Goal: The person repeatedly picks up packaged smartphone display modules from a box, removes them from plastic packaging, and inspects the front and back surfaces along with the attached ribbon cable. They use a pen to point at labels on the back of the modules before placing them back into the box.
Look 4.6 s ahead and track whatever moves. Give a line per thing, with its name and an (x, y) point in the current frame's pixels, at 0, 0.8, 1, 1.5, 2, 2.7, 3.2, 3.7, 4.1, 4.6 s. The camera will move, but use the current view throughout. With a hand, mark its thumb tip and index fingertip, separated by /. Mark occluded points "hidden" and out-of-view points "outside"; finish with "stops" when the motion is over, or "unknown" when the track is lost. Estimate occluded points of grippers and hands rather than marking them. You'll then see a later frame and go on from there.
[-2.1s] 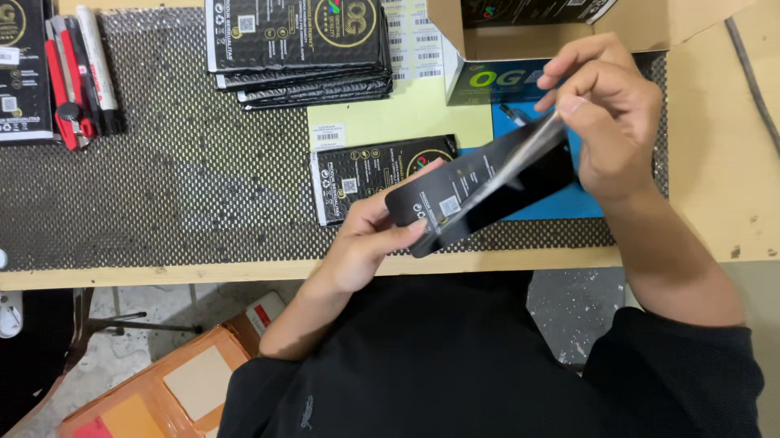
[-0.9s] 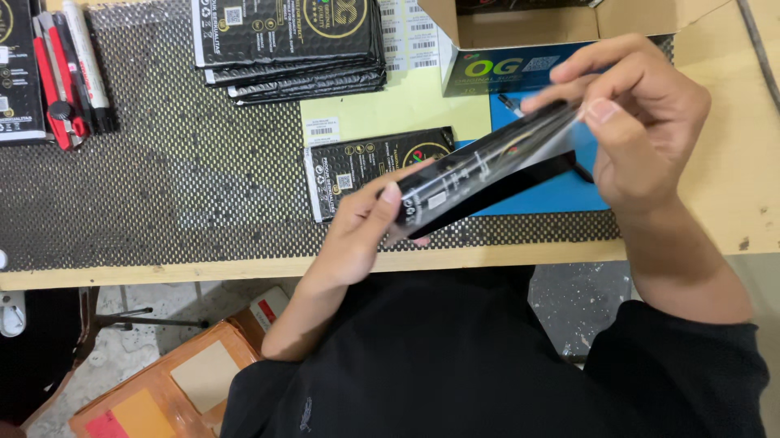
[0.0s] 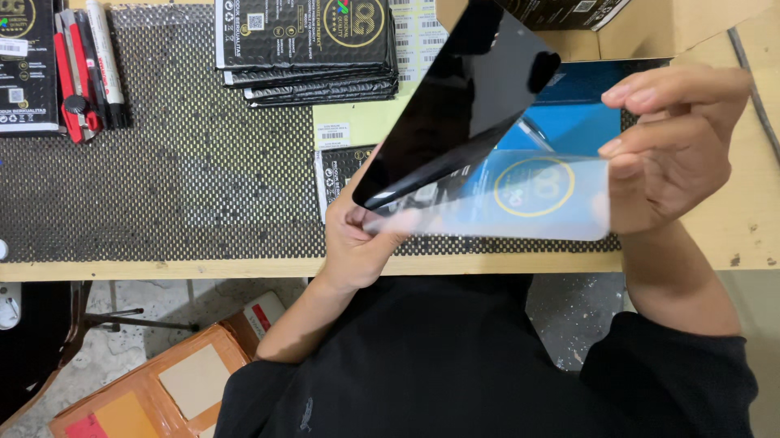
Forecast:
phone display module with orange ribbon cable: (461, 107) (471, 123) (470, 124) (455, 119) (444, 109) (451, 117) (468, 124) (456, 152) (444, 182) (434, 193)
left hand: (416, 223)/(385, 143) (419, 204)/(408, 150) (419, 203)/(410, 150) (410, 199)/(413, 177) (400, 195)/(402, 186) (410, 196)/(413, 188) (425, 209)/(424, 189) (423, 208)/(413, 149) (405, 199)/(421, 205) (410, 198)/(426, 189)
right hand: (628, 155)/(606, 142) (609, 104)/(593, 120) (609, 103)/(593, 120) (669, 93)/(623, 95) (445, 201)/(419, 196) (610, 93)/(566, 30) (473, 162)/(448, 143) (460, 169)/(439, 169) (450, 197)/(446, 210) (457, 206)/(449, 216)

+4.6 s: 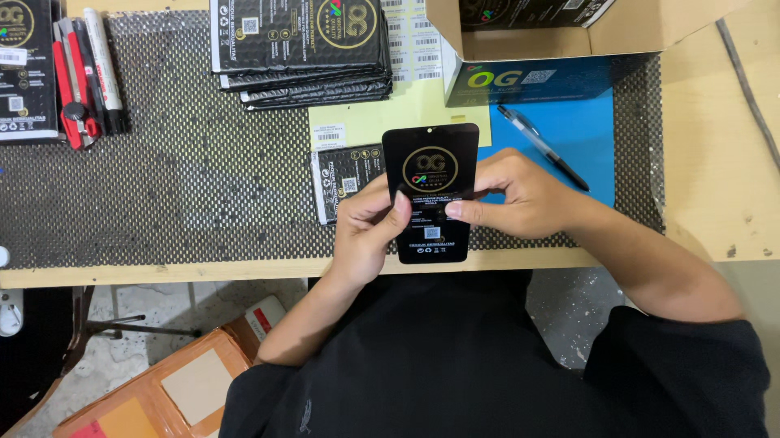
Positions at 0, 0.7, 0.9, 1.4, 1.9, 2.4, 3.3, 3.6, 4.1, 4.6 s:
phone display module with orange ribbon cable: (431, 192) (454, 138) (419, 143) (423, 140) (447, 110) (444, 115) (473, 102) (525, 83) (519, 79) (501, 84)
left hand: (408, 198)/(424, 188) (458, 215)/(427, 157) (392, 221)/(420, 177) (431, 253)/(422, 191) (443, 231)/(453, 218) (419, 222)/(456, 218) (446, 219)/(451, 231) (463, 234)/(465, 207) (471, 281)/(484, 265) (482, 318)/(497, 294)
right hand: (454, 204)/(446, 215) (453, 207)/(450, 185) (462, 210)/(444, 170) (465, 206)/(459, 179) (480, 174)/(474, 144) (481, 170)/(472, 143) (495, 159)/(500, 130) (562, 107)/(567, 62) (555, 87)/(552, 63) (530, 104)/(527, 70)

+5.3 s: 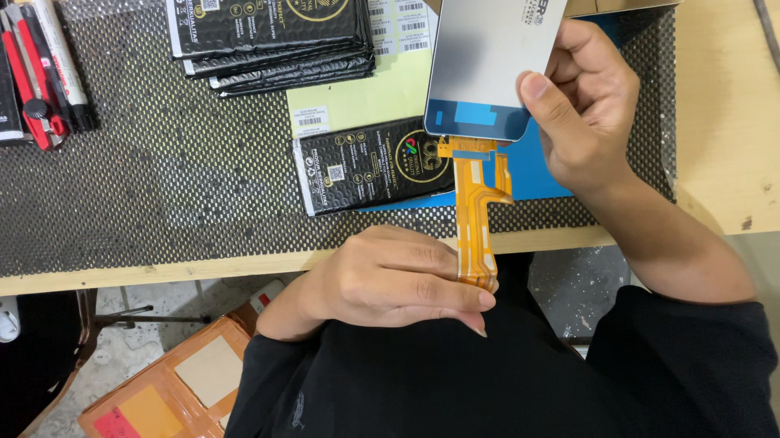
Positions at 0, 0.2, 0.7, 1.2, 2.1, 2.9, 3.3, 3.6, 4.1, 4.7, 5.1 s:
phone display module with orange ribbon cable: (494, 55) (494, 55) (514, 41) (489, 46) (207, 134) (194, 157) (195, 159) (203, 157) (207, 158) (238, 153) (374, 135)
black OG plastic pouch: (375, 165) (375, 165) (375, 165) (375, 165) (355, 167) (360, 193) stops
small white barcode sticker: hidden hidden hidden hidden (309, 128) (309, 128) (309, 128) (309, 135) (303, 137) (338, 139) (422, 147)
left hand: (482, 330)/(489, 301) (480, 326)/(489, 303) (456, 316)/(466, 291) (448, 303)/(452, 279) (234, 190)/(227, 160) (222, 201)/(202, 171) (226, 202)/(207, 175) (231, 201)/(212, 174) (232, 202)/(209, 171) (293, 199)/(260, 169) (385, 200)/(377, 169)
right hand: (530, 77)/(526, 35) (531, 78)/(526, 34) (551, 68)/(546, 13) (522, 91)/(515, 42) (383, 201)/(365, 173) (305, 131)/(309, 126) (307, 127)/(309, 126) (304, 133)/(302, 124) (316, 131)/(302, 138) (336, 139)/(332, 141) (422, 142)/(407, 109)

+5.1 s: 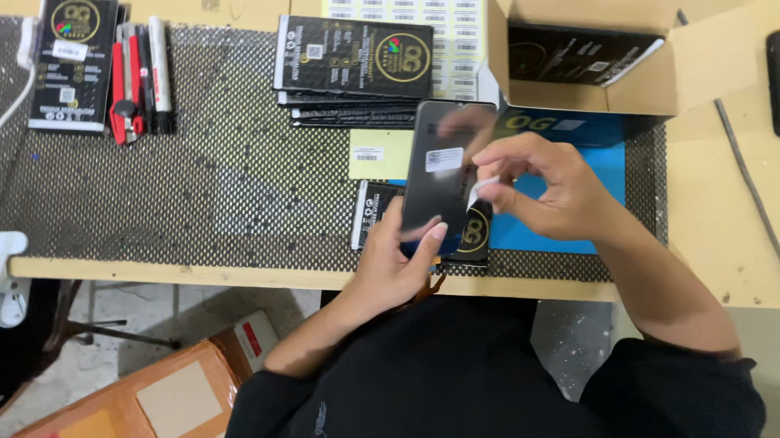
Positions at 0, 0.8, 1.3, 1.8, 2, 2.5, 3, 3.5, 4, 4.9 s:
phone display module with orange ribbon cable: (441, 176) (467, 175) (421, 201) (411, 185) (418, 198) (415, 203) stops
clear and black pen: hidden hidden hidden (577, 186) (616, 206) (510, 170) (496, 180) (495, 183) (496, 181) (502, 181)
small white barcode sticker: (480, 191) (464, 183) (422, 202) (409, 182) (414, 196) (411, 200) stops
left hand: (441, 230)/(439, 204) (463, 232)/(444, 188) (398, 199)/(408, 166) (410, 203)/(383, 157) (414, 208)/(398, 176) (404, 214)/(400, 193) stops
right hand: (483, 187)/(476, 159) (486, 178)/(485, 149) (504, 220)/(490, 180) (583, 210)/(577, 194) (585, 218)/(615, 210) (435, 200)/(447, 192) (425, 178)/(447, 191) (428, 175)/(449, 190) (429, 171)/(449, 185) (433, 171)/(451, 187)

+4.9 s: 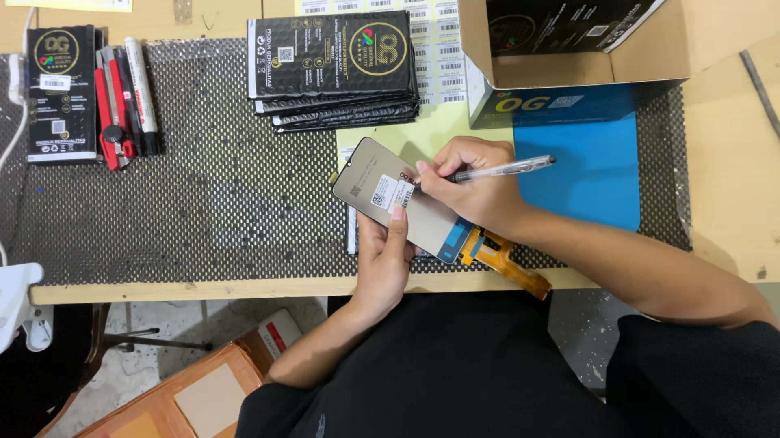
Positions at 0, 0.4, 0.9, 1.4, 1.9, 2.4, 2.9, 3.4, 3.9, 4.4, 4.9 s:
phone display module with orange ribbon cable: (402, 200) (400, 200) (407, 205) (399, 208) (411, 198) (452, 191) (523, 193) (581, 119) (601, 106) (586, 126) hidden
black OG plastic pouch: (352, 234) (352, 234) (352, 234) (352, 234) (352, 234) (352, 234) (352, 234) (427, 213) (431, 201) (428, 199) (415, 186)
clear and black pen: (487, 172) (483, 181) (517, 131) (518, 173) (511, 172) stops
left hand: (394, 212)/(388, 189) (394, 213)/(386, 191) (386, 215)/(369, 186) (385, 222)/(355, 189) (408, 223)/(363, 182) (467, 239)/(449, 188) (456, 236)/(452, 168) (463, 254)/(440, 170) (470, 238)/(416, 169) (475, 229)/(410, 163) (457, 213)/(397, 153)
right hand: (418, 165)/(439, 180) (415, 165)/(438, 185) (466, 153)/(493, 163) (525, 183)/(499, 165) (496, 243)/(462, 185) (498, 213)/(495, 207) (519, 175)/(538, 106) (616, 92)/(675, 48) (649, 94)/(731, 54) (628, 128)/(720, 82) (478, 224)/(465, 153)

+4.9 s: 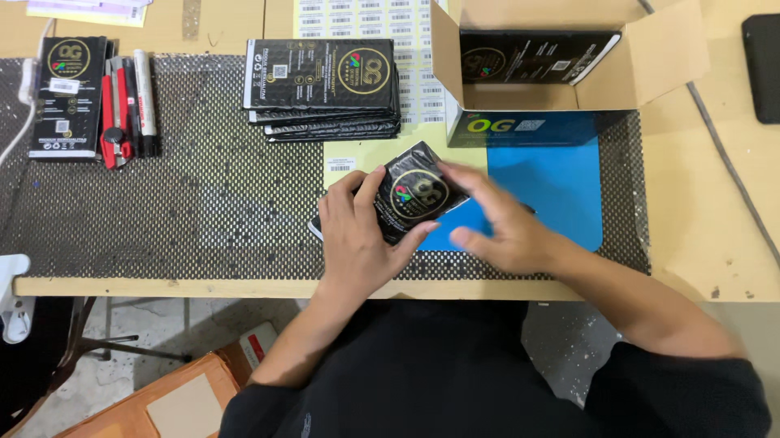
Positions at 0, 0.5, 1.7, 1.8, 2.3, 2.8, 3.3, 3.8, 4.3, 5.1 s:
black OG plastic pouch: (396, 198) (308, 60) (325, 75) stops
black OG plastic pouch: (536, 57) (521, 57) (408, 243) (406, 255) (401, 218) (403, 212) (379, 207) (366, 210) stops
phone display module with orange ribbon cable: hidden hidden hidden hidden hidden (481, 182) (592, 133) (438, 170) (468, 149) (453, 154)
left hand: (433, 224)/(378, 165) (351, 106)/(318, 15) (456, 297)/(372, 166) (463, 286)/(343, 190) (428, 222)/(442, 170) (445, 233)/(465, 193) (448, 262)/(431, 179) (418, 218)/(441, 204) (450, 258)/(447, 227) (417, 251)/(435, 269)
right hand: (452, 234)/(442, 170) (561, 67)/(554, 48) (461, 282)/(436, 249) (450, 284)/(422, 246) (475, 205)/(474, 198) (473, 214)/(496, 216) (650, 73)/(631, 108) (457, 212)/(461, 221) (482, 214)/(471, 221) (476, 204)/(476, 225)

